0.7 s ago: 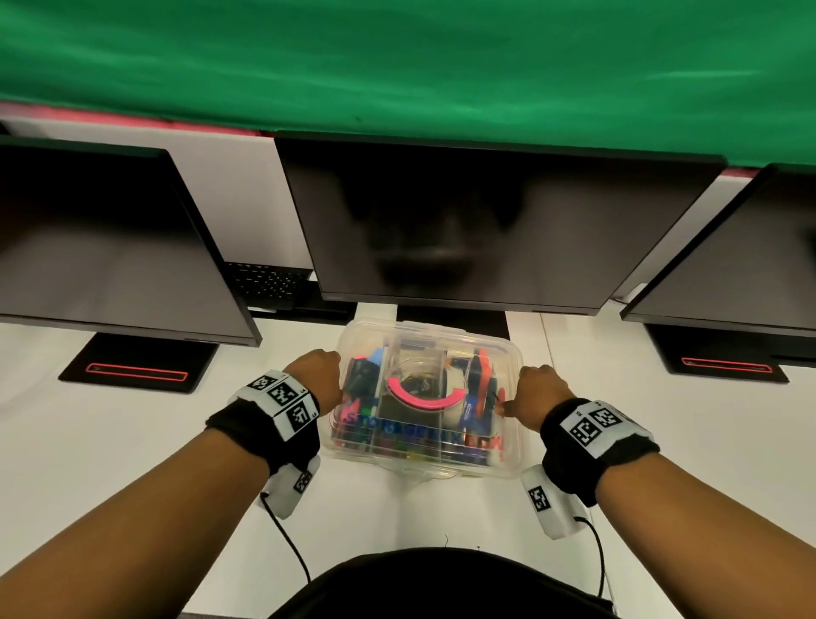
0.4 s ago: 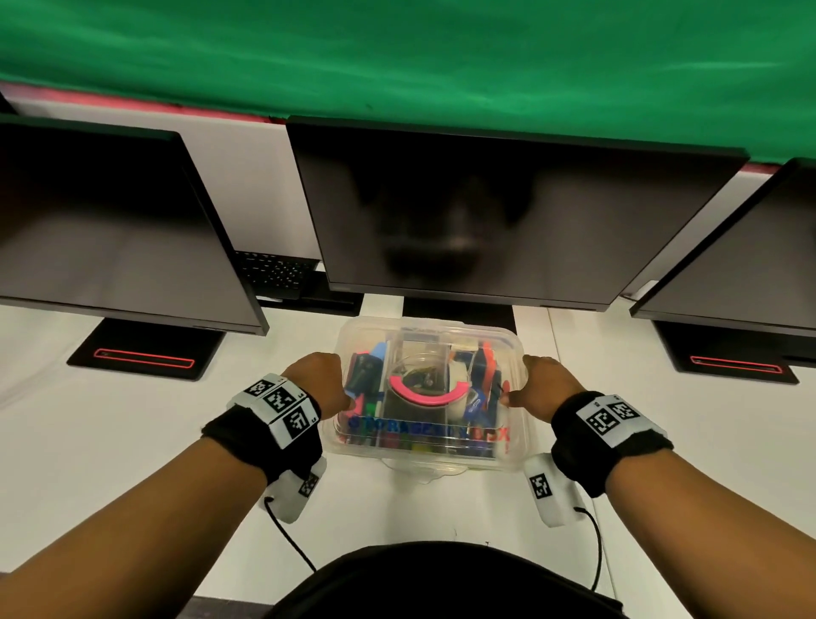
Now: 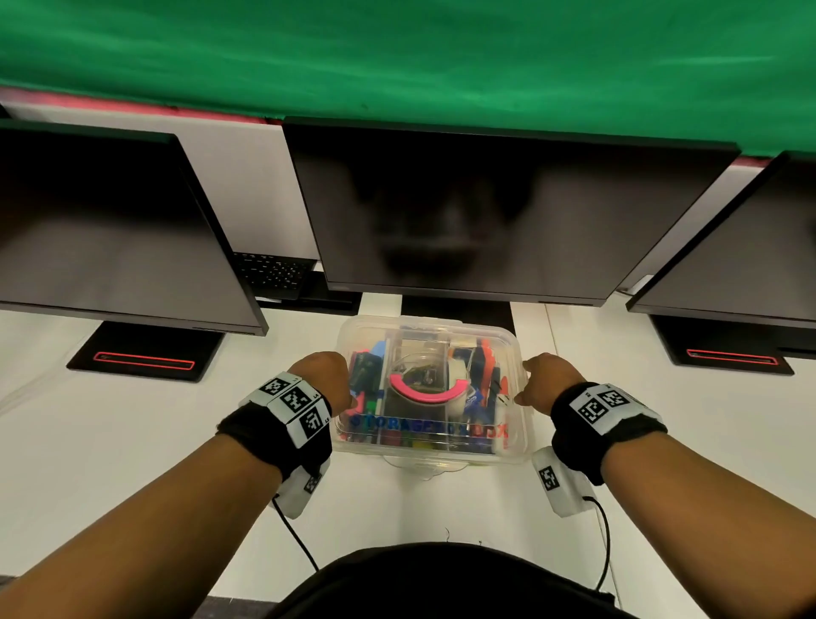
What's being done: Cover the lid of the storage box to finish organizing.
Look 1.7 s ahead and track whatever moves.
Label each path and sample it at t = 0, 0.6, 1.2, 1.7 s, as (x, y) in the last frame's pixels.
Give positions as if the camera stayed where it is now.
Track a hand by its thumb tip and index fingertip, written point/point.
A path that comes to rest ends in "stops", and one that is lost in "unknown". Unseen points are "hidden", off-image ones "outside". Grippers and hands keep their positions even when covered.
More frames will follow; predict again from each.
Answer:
left hand: (354, 395)/(334, 377) (353, 404)/(329, 359) (402, 376)/(418, 311) (404, 379)/(428, 310)
right hand: (515, 392)/(524, 379) (516, 397)/(516, 377) (431, 466)/(447, 367) (428, 463)/(444, 368)

